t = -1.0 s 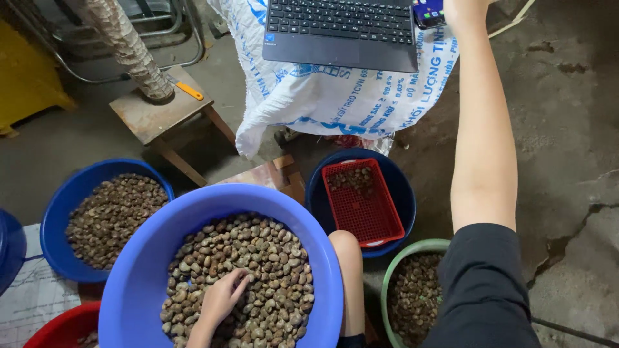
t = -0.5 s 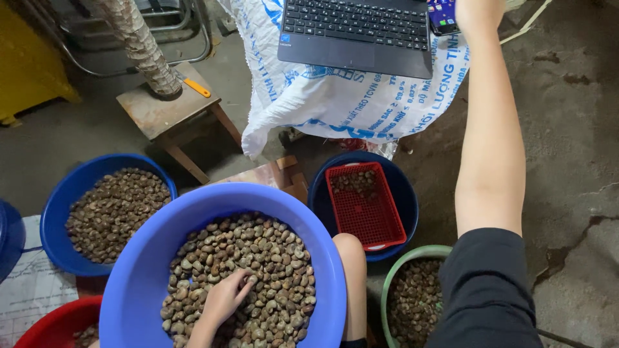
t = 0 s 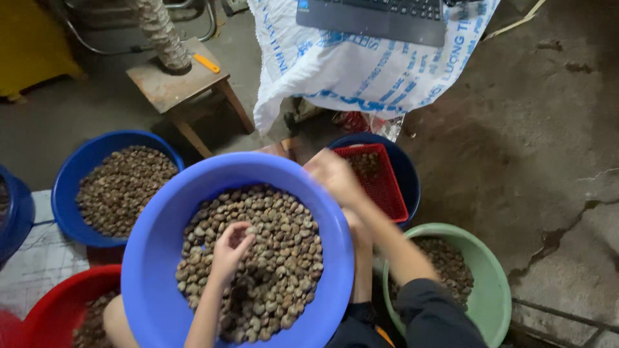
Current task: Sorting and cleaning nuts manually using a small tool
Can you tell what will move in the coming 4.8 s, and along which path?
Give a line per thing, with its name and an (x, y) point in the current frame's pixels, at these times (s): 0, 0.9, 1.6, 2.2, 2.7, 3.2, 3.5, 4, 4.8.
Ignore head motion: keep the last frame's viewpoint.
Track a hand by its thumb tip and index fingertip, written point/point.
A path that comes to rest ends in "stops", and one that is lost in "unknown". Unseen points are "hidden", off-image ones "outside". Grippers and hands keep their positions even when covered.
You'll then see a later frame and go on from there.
small dark knife: hidden (256, 213) (240, 238) (250, 227) (249, 237) (247, 239) (253, 239) (248, 237) (258, 240)
brown cashew nut: (249, 230) (236, 244) (229, 248) (246, 252) (242, 254) (237, 253) (243, 263) (239, 252) (246, 254)
left hand: (252, 239)/(249, 229) (241, 249)/(234, 236) (232, 252)/(227, 244) (250, 258)/(244, 250) (238, 256)/(248, 252) (239, 259)/(241, 255) (255, 267)/(249, 257) (242, 258)/(245, 250) (251, 262)/(247, 253)
right hand: (310, 171)/(311, 172) (259, 224)/(252, 234) (253, 237)/(256, 235) (247, 243)/(248, 236) (245, 251)/(242, 244) (256, 241)/(255, 238) (246, 257)/(248, 246) (249, 248)/(249, 246) (249, 255)/(251, 247)

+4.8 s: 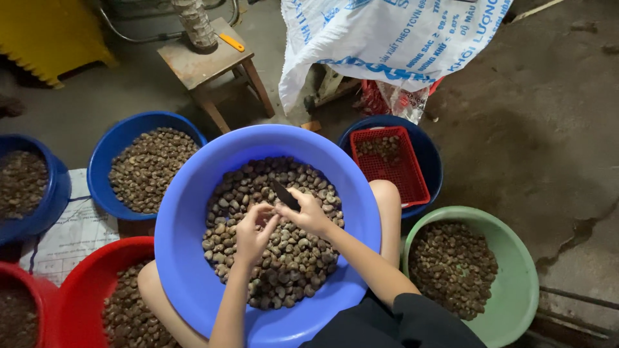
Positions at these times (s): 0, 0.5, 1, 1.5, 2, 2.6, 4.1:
small dark knife: (285, 196) (273, 204) (287, 196) (390, 155) (290, 185) (277, 196) hidden
brown cashew nut: hidden hidden hidden hidden hidden (267, 200) (264, 214)
left hand: (278, 217)/(275, 208) (265, 212)/(259, 206) (280, 215)/(278, 213) (266, 221)/(261, 212) (262, 220)/(255, 219) (269, 206)/(267, 205) (264, 217)/(264, 213)
right hand: (276, 210)/(278, 203) (280, 203)/(278, 199) (277, 210)/(281, 205) (364, 151)/(382, 152) (295, 194)/(295, 187) (287, 203)/(285, 200) outside

